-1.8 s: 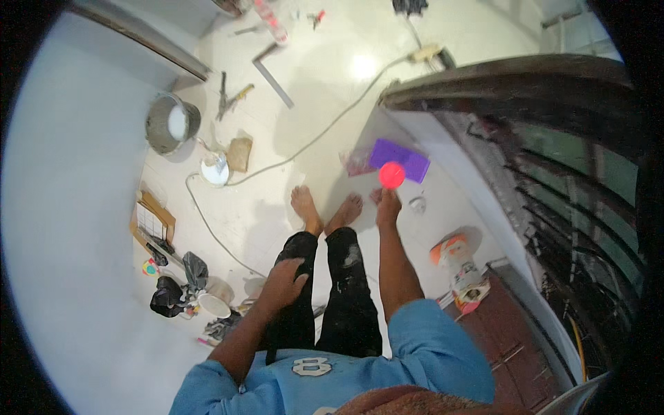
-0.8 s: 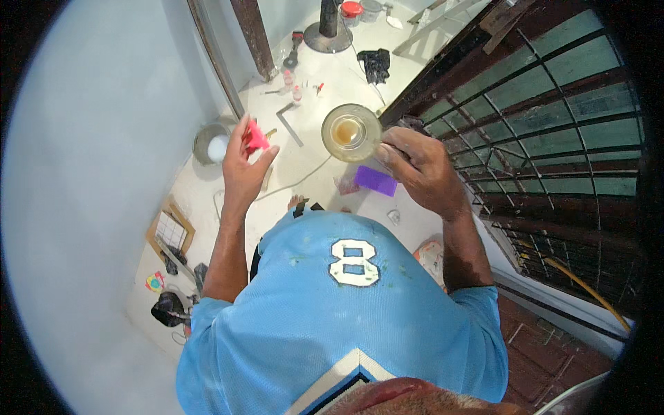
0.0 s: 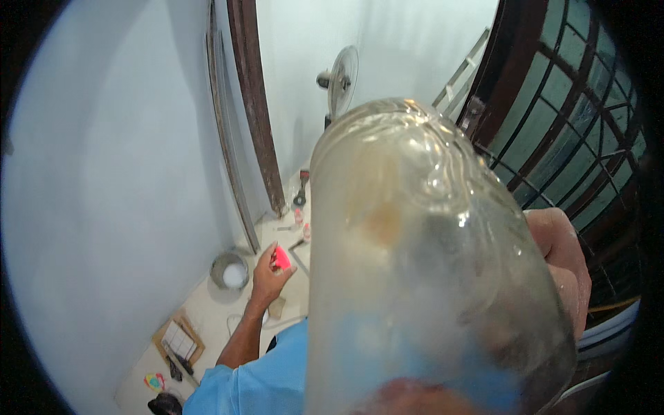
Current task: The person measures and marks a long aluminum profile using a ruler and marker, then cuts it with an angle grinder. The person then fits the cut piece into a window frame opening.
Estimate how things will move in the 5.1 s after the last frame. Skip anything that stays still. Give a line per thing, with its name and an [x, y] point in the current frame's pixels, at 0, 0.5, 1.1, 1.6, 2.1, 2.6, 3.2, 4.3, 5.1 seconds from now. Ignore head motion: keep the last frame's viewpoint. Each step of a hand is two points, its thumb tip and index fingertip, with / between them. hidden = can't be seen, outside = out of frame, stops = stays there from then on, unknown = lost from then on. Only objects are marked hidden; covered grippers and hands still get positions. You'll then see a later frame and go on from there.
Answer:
clear glass mug: [436, 259] [557, 239] [364, 243] [329, 277] [350, 289] [388, 307] [378, 317] [386, 316] hidden
pink mug lid: [281, 258] [283, 252] [282, 254] [327, 272] [354, 283] [390, 300] [384, 315] [390, 318] hidden
black marker pen: [284, 228] [284, 228] [284, 228] [284, 228] [284, 228] [284, 228] [284, 228] [279, 234] [351, 179]
left hand: [296, 268]/[278, 242] [297, 263]/[277, 237] [299, 278]/[271, 230] [328, 274]/[334, 255] [339, 298]/[339, 266] [320, 316]/[318, 301] [311, 314]/[311, 304] [273, 247]/[272, 245] [342, 191]/[341, 190]

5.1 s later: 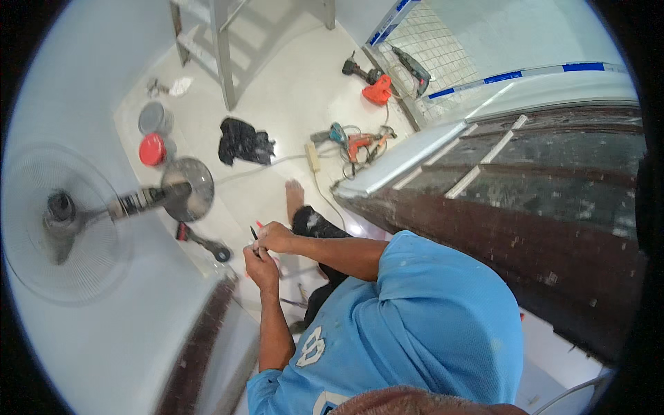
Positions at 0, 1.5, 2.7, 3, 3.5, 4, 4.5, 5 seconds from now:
black marker pen: [255, 239] [388, 89] [426, 121] [424, 129] [435, 120] [436, 115] [433, 113] [425, 119]
long aluminum profile with blue and white film: [519, 75] [519, 75] [519, 75] [519, 75] [444, 102] [448, 107] [452, 124] [478, 135]
orange cloth-like bundle: [378, 90] [378, 90] [376, 83] [362, 72] [383, 61] [383, 61] hidden hidden
left hand: [262, 247]/[258, 247] [350, 29]/[346, 28] [363, 86]/[369, 90] [349, 71]/[354, 76] [473, 88]/[485, 78] [497, 97]/[505, 89] [496, 111]/[507, 101] [496, 118]/[507, 110]
right hand: [258, 242]/[265, 240] [368, 96]/[368, 106] [418, 128]/[415, 132] [417, 135]/[416, 139] [428, 124]/[425, 126] [429, 117]/[427, 119] [425, 114]/[422, 116] [418, 117]/[418, 122]

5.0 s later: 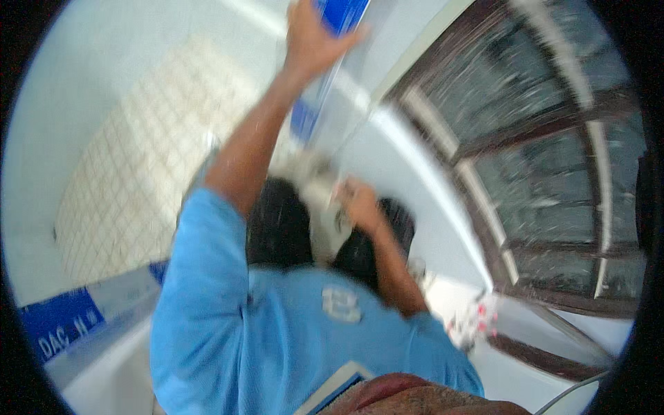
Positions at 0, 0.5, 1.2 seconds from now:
left hand: [360, 30]/outside outside outside
right hand: [333, 194]/[336, 189] [328, 176]/[330, 170] [333, 169]/[333, 165]

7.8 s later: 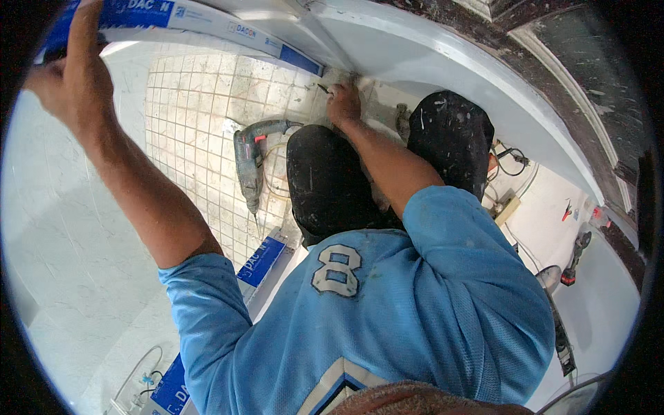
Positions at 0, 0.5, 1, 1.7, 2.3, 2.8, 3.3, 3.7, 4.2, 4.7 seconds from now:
black marker pen: [325, 89] [308, 78] hidden hidden hidden hidden hidden hidden hidden hidden
long aluminum profile with blue and white film: [197, 21] [76, 94] [45, 77] hidden [143, 34] [309, 93] [360, 114] [423, 167] [488, 198] [528, 217]
right hand: [329, 95]/[333, 84] [293, 98]/[299, 73] [249, 78]/[246, 50] [319, 94]/[337, 64] [546, 207]/[560, 185] [586, 250]/[602, 226] [580, 296]/[597, 265] [559, 277]/[570, 263] [523, 249]/[523, 244] [514, 236]/[517, 230]

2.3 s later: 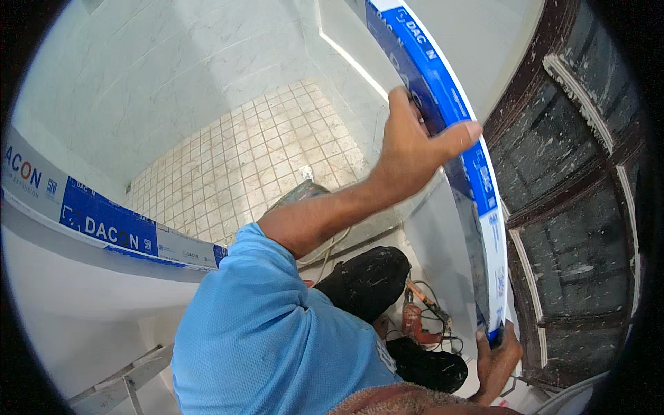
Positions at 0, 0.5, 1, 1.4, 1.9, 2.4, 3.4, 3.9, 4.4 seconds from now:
long aluminum profile with blue and white film: [446, 124] [392, 204] [398, 241] [417, 287] [430, 344] [449, 374] [469, 340] [446, 352] [430, 348]
left hand: [470, 130]/[435, 96] [452, 290]/[456, 271] [431, 290]/[433, 292] [407, 260]/[411, 273] [386, 225]/[386, 238] [420, 342]/[445, 334] [456, 340]/[471, 329] [427, 348]/[448, 344] [410, 336]/[425, 337]
right hand: [482, 337]/[497, 326] [491, 411]/[512, 394] outside [465, 414]/[478, 406] [445, 379]/[445, 378] [439, 372]/[442, 371] [386, 373]/[398, 369] [408, 386]/[418, 383] [361, 414]/outside

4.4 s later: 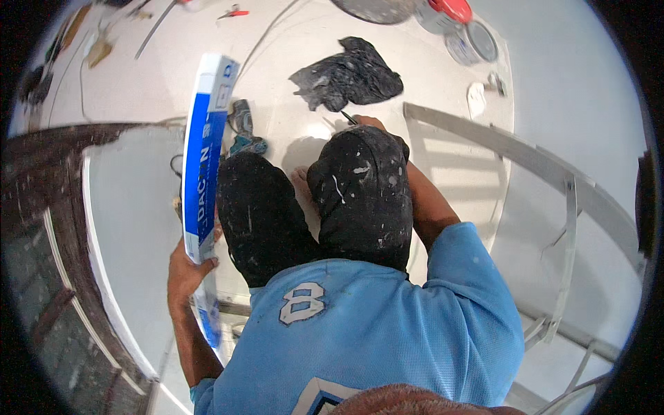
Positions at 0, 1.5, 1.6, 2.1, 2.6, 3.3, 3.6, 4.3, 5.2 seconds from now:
black marker pen: [349, 117] [198, 38] [178, 43] [177, 19] [237, 14] [287, 67] [306, 91] [314, 58] [320, 63]
long aluminum profile with blue and white film: [202, 213] [223, 222] [226, 221] [221, 183] [224, 203] [207, 152] [221, 153] [223, 156] [230, 156]
steel try square ruler: [158, 26] [158, 26] [158, 26] [156, 27] [178, 45] [185, 53] [206, 31] [216, 24] [204, 22]
left hand: [215, 262]/[202, 234] [248, 191]/[224, 182] [252, 186]/[230, 178] [242, 156]/[220, 147] [262, 145]/[249, 139] [231, 91]/[222, 85] [249, 55]/[235, 76] [258, 48]/[233, 59] [268, 41]/[246, 52]
right hand: [346, 132]/[352, 127] [203, 41]/[204, 37] [184, 42]/[184, 38] [182, 20]/[188, 13] [236, 37]/[238, 34] [266, 88]/[265, 89] [269, 93]/[268, 92] [287, 67]/[277, 74] [292, 72]/[286, 80]

